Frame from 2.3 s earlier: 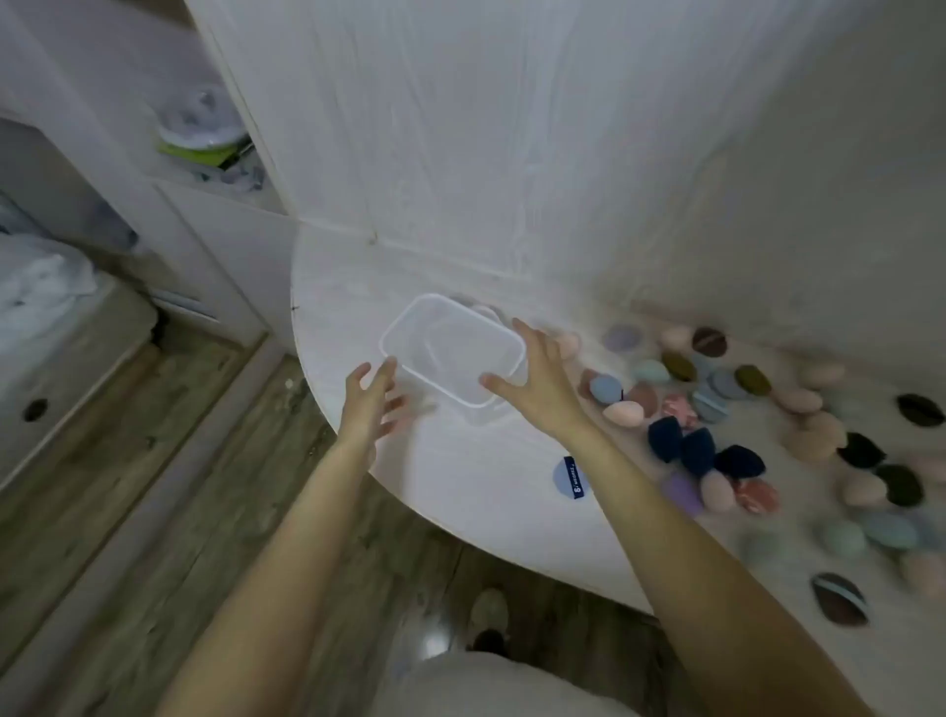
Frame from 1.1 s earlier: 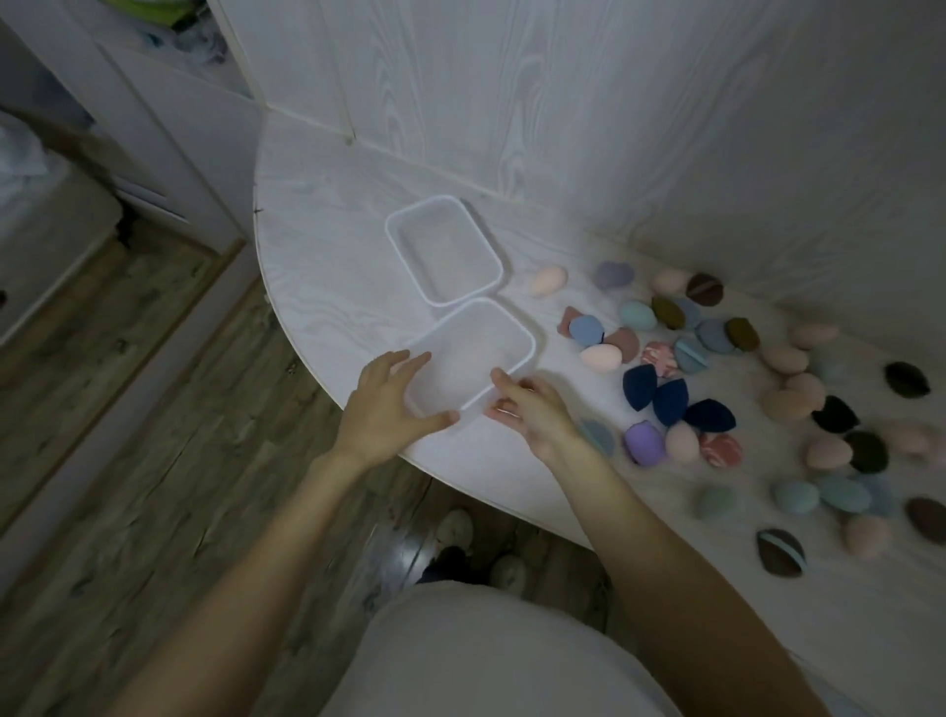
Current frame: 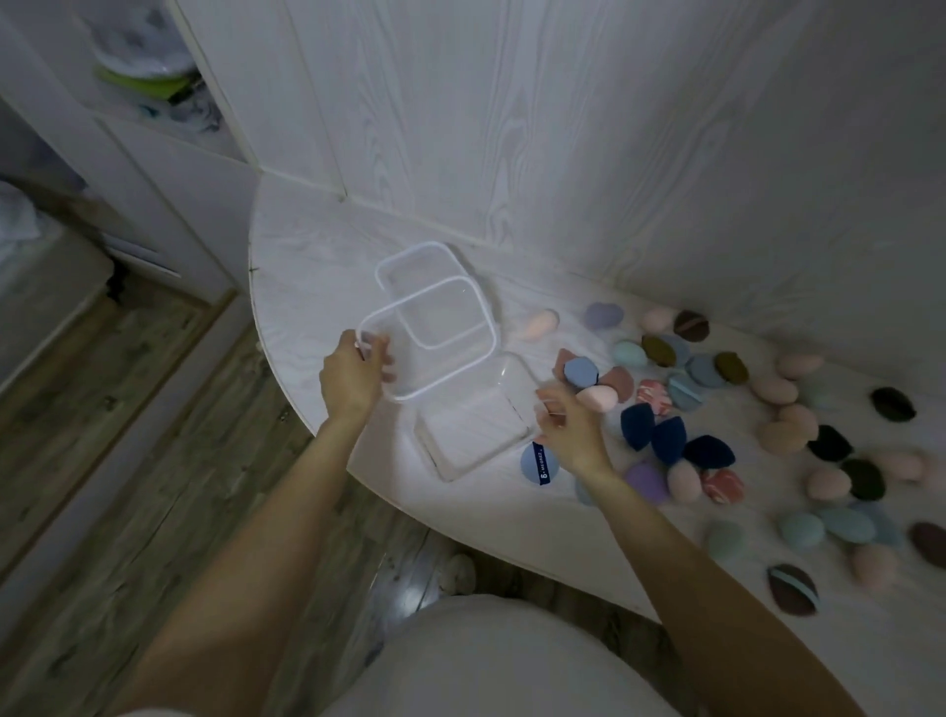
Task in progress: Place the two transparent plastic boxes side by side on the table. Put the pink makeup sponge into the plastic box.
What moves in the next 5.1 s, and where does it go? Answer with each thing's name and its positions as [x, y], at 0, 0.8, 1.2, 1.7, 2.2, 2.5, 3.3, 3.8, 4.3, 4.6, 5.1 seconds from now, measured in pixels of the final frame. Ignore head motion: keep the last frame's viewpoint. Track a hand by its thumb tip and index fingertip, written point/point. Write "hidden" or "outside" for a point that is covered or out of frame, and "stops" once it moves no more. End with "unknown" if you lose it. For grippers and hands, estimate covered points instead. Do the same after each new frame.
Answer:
pink makeup sponge: [541, 322] [541, 322] [515, 351] [476, 394] hidden hidden hidden hidden hidden hidden hidden
pink makeup sponge: [597, 398] [597, 398] [596, 392] [579, 394] [519, 408] [515, 412] [442, 449] [480, 439] [497, 438] stops
pink makeup sponge: [684, 480] [684, 480] [684, 480] [684, 480] [684, 480] [684, 480] [684, 480] [684, 480] [674, 479] [643, 461] [512, 416]
left hand: [381, 332]/[376, 346] [552, 377]/[564, 355] [543, 332]/[551, 308] [460, 408]/[488, 382] [478, 474]/[454, 450] [432, 475]/[451, 454] [435, 470]/[437, 440] [452, 476]/[467, 443] [485, 468]/[492, 428] [484, 464]/[493, 430] [499, 468]/[485, 437]
right hand: [542, 411]/[536, 395] [612, 410]/[607, 393] [598, 404]/[605, 385] [578, 388]/[582, 378] [522, 417]/[528, 401] [517, 423]/[525, 406] [454, 429]/[462, 424] [566, 422]/[553, 418] [682, 480]/[699, 475] [645, 467]/[653, 435] [515, 411]/[525, 397]

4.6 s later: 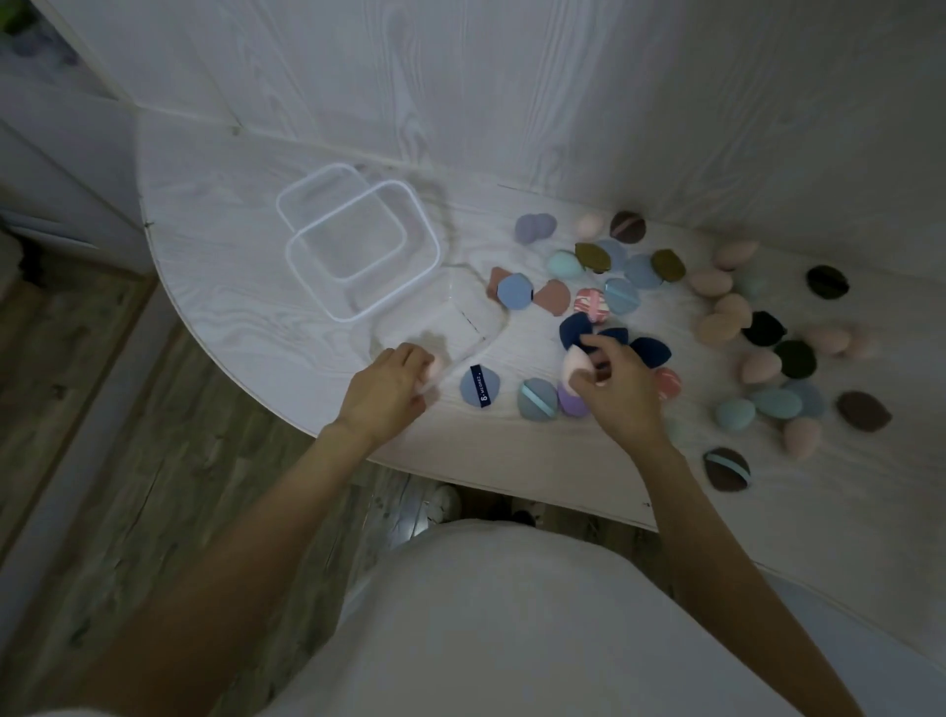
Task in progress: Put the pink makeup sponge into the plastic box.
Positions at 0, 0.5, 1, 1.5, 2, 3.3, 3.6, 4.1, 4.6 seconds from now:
pink makeup sponge: [576, 370] [447, 344] [448, 356] [451, 353] [446, 350] hidden hidden hidden [485, 355]
pink makeup sponge: [590, 225] [590, 225] [590, 225] [590, 225] [590, 225] [590, 225] [590, 225] [615, 209] [411, 325]
pink makeup sponge: [711, 281] [711, 281] [711, 281] [711, 281] [711, 281] [711, 281] [711, 281] [705, 283] [526, 319]
left hand: [419, 395]/[425, 361] [434, 396]/[419, 369] [431, 386]/[420, 371] [432, 387]/[421, 363] [429, 379]/[419, 363] [527, 297]/[533, 280] [593, 244]/[592, 218] [615, 219]/[612, 190] [423, 329]/[401, 312]
right hand: [575, 375]/[582, 342] [445, 338]/[455, 323] [440, 336]/[471, 350] [449, 326]/[456, 329] [454, 327]/[452, 330] [586, 303]/[578, 297] [712, 311]/[714, 292] [709, 292]/[722, 266] [527, 329]/[527, 299]

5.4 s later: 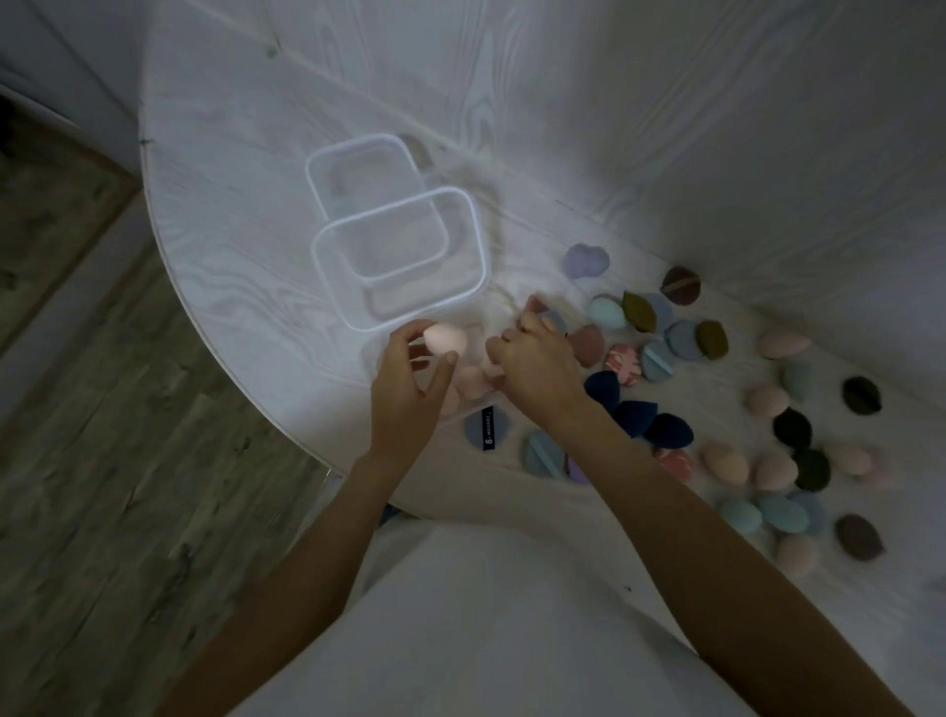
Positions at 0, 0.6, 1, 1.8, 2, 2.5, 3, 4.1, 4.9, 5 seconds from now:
clear plastic box with hinged lid: [421, 318] [421, 318] [421, 318] [496, 334] [498, 331] [498, 329] [502, 330] [579, 330] stops
pink makeup sponge: [445, 340] [488, 346] [501, 356] [549, 378] [550, 377] hidden hidden [621, 397] stops
pink makeup sponge: [492, 364] hidden hidden [625, 426] stops
peach makeup sponge: [726, 463] [726, 463] [726, 463] [734, 472] [717, 428] [622, 391] [545, 361] [626, 360] hidden hidden
pink makeup sponge: [767, 401] [767, 401] [767, 401] [767, 401] [767, 401] hidden hidden [752, 409] [591, 362] [583, 371]
left hand: [453, 351]/[437, 326] [487, 362]/[481, 341] [512, 410]/[493, 343] [528, 427]/[549, 369] [530, 428]/[551, 375] [534, 428]/[547, 381] [527, 429]/[546, 380] [600, 431]/[620, 382] [522, 369]/[549, 348] [520, 378]/[545, 356]
right hand: [510, 392]/[511, 383] [509, 382]/[507, 395] [519, 383]/[514, 370] [729, 491]/[744, 458] [677, 435]/[710, 410] [556, 370]/[547, 363] [550, 385]/[544, 383] [737, 400]/[744, 399] [593, 374]/[595, 355] [591, 386]/[586, 360]

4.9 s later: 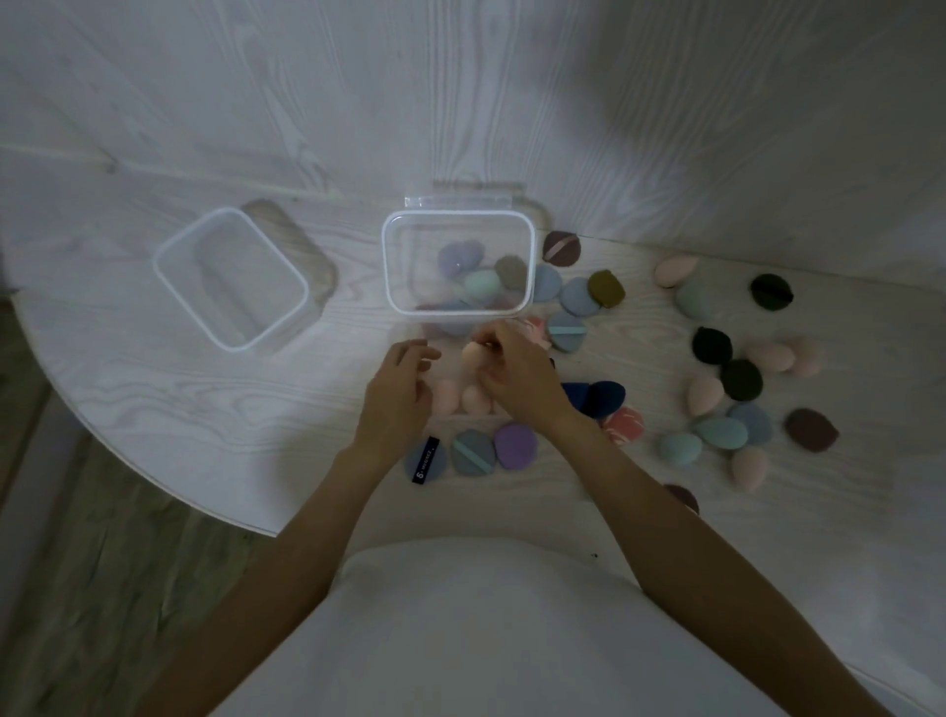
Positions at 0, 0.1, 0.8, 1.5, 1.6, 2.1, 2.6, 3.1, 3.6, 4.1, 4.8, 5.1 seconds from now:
pink makeup sponge: [476, 353] [475, 364] [477, 368] [488, 377] stops
pink makeup sponge: [704, 393] [704, 393] [704, 393] [704, 393] [704, 393] [598, 372] [484, 348] stops
pink makeup sponge: [676, 271] [676, 271] [676, 271] [676, 271] [676, 271] [676, 271] [676, 271] [676, 271] [579, 308] [459, 354] [448, 371] [449, 375]
left hand: [414, 382]/[434, 354] [415, 391]/[434, 363] [452, 449]/[424, 400] [467, 415]/[482, 356] [466, 412]/[485, 354] [462, 420]/[478, 364] [451, 435]/[474, 385] [464, 417]/[476, 358] [449, 380]/[436, 346] [412, 385]/[403, 359] [397, 375]/[385, 347] [504, 418]/[515, 393]
right hand: [483, 364]/[480, 346] [488, 375]/[475, 352] [492, 384]/[490, 372] [530, 363]/[522, 359] [610, 368]/[600, 355] [656, 380]/[665, 357] [510, 354]/[506, 367] [549, 322]/[544, 323] [675, 278]/[663, 261] [477, 369]/[462, 350] [455, 373]/[457, 354] [621, 426]/[615, 412]

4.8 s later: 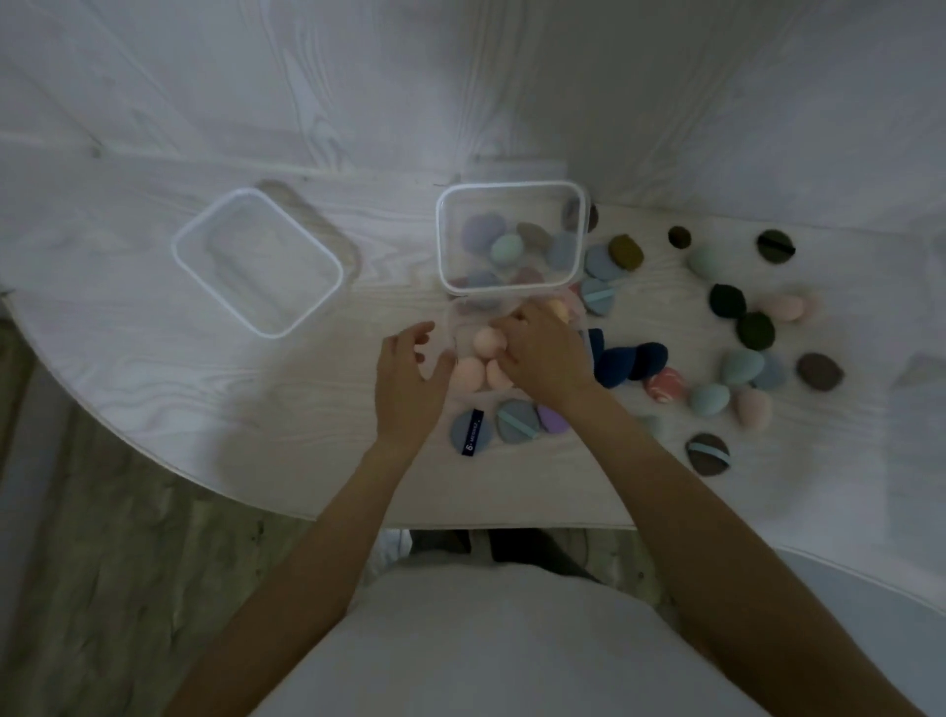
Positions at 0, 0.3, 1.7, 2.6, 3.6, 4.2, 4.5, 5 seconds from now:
pink makeup sponge: [782, 308] [782, 308] [719, 357] [574, 321] [491, 307] [484, 330] [493, 324] [493, 324]
pink makeup sponge: [754, 408] [754, 408] [605, 353] hidden hidden hidden hidden hidden
left hand: [448, 347]/[432, 321] [583, 375]/[587, 351] [627, 367]/[619, 343] [453, 360]/[469, 355] [504, 369]/[474, 347] [517, 400]/[486, 352] [530, 405]/[506, 354] [556, 398]/[513, 363]
right hand: [502, 342]/[499, 324] [679, 376]/[667, 365] [743, 369]/[744, 347] [581, 335]/[584, 303] [503, 315]/[498, 299] [499, 328]/[490, 331] [652, 341]/[635, 329] [733, 407]/[721, 385]

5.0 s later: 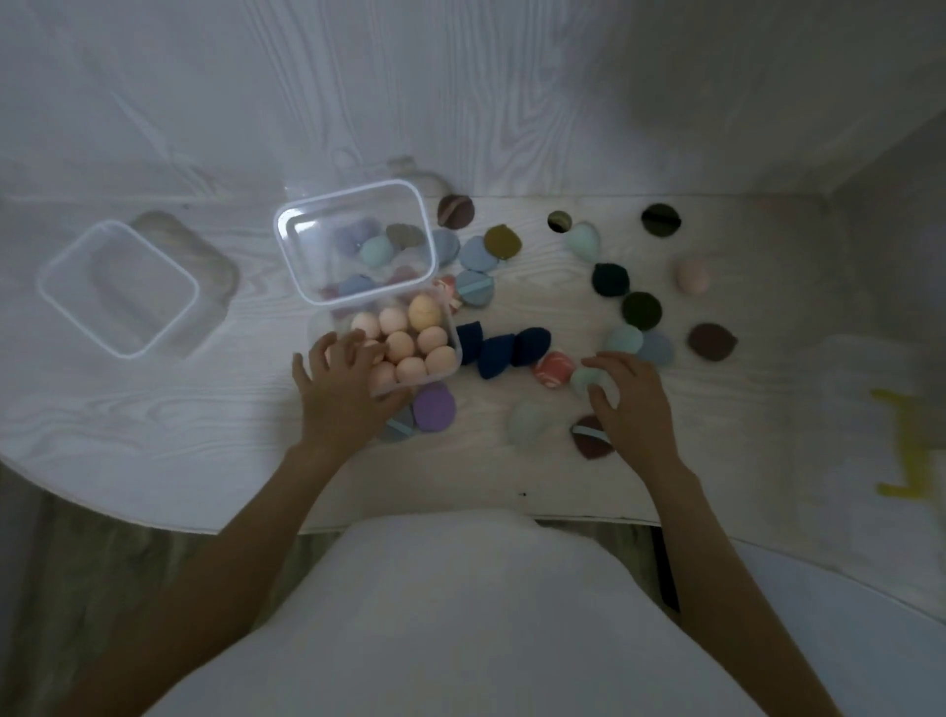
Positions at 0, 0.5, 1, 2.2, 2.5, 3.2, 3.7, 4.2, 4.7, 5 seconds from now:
clear plastic box with hinged lid: [378, 303] [378, 303] [378, 303] [378, 303] [378, 303] [368, 311] [361, 336] [368, 346] [370, 350] [334, 313]
pink makeup sponge: [340, 382] [340, 382] [340, 382] [340, 382] [340, 382] [340, 382] [340, 382] [340, 382] [329, 388] [280, 343]
pink makeup sponge: [381, 377] [381, 377] [381, 377] [381, 377] [381, 377] [381, 377] [381, 377] [381, 377] [361, 383] [315, 345]
pink makeup sponge: [411, 370] [411, 370] [411, 370] [411, 370] [411, 370] [411, 370] [411, 370] [411, 370] [397, 376] [358, 343]
pink makeup sponge: [432, 340] [432, 340] [432, 340] [432, 340] [432, 340] [432, 340] [432, 340] [432, 340] [421, 346] [394, 321]
pink makeup sponge: [440, 361] [440, 361] [440, 361] [440, 361] [440, 361] [440, 361] [440, 361] [440, 361] [428, 368] [399, 340]
peach makeup sponge: [424, 310] [424, 310] [424, 310] [424, 310] [424, 310] [424, 310] [424, 310] [424, 310] [411, 320] [383, 295]
pink makeup sponge: [399, 346] [399, 346] [399, 346] [399, 346] [399, 346] [399, 346] [399, 346] [399, 346] [384, 352] [351, 320]
pink makeup sponge: [393, 319] [393, 319] [393, 319] [393, 319] [393, 319] [393, 319] [393, 319] [393, 319] [381, 324] [351, 296]
pink makeup sponge: [360, 354] [360, 354] [360, 354] [360, 354] [360, 354] [360, 354] [360, 354] [360, 354] [352, 361] [310, 324]
pink makeup sponge: [365, 325] [365, 325] [365, 325] [365, 325] [365, 325] [365, 325] [365, 325] [365, 325] [350, 332] [315, 296]
pink makeup sponge: hidden [334, 355] [334, 355] [334, 355] [334, 355] [334, 355] [334, 355] [334, 355] [326, 361] [285, 317]
pink makeup sponge: [693, 273] [684, 284] [531, 319] [334, 330] [323, 333] [313, 329] [313, 329] [313, 329] [307, 336] [261, 290]
left hand: [413, 392]/[379, 362] [484, 339]/[479, 311] [462, 360]/[466, 344] [363, 399]/[340, 356] [314, 367]/[293, 340] [287, 314]/[281, 298] [242, 288]/[276, 296] [327, 382]/[301, 336] [326, 382]/[300, 370] [251, 319]/[247, 318]
right hand: [597, 384]/[589, 364] [680, 280]/[677, 265] [519, 333]/[529, 277] [347, 349]/[357, 354] [349, 322]/[344, 325] [404, 258]/[391, 245] [440, 254]/[410, 283] [408, 419]/[423, 352] [409, 347]/[439, 304] [398, 311]/[396, 301]

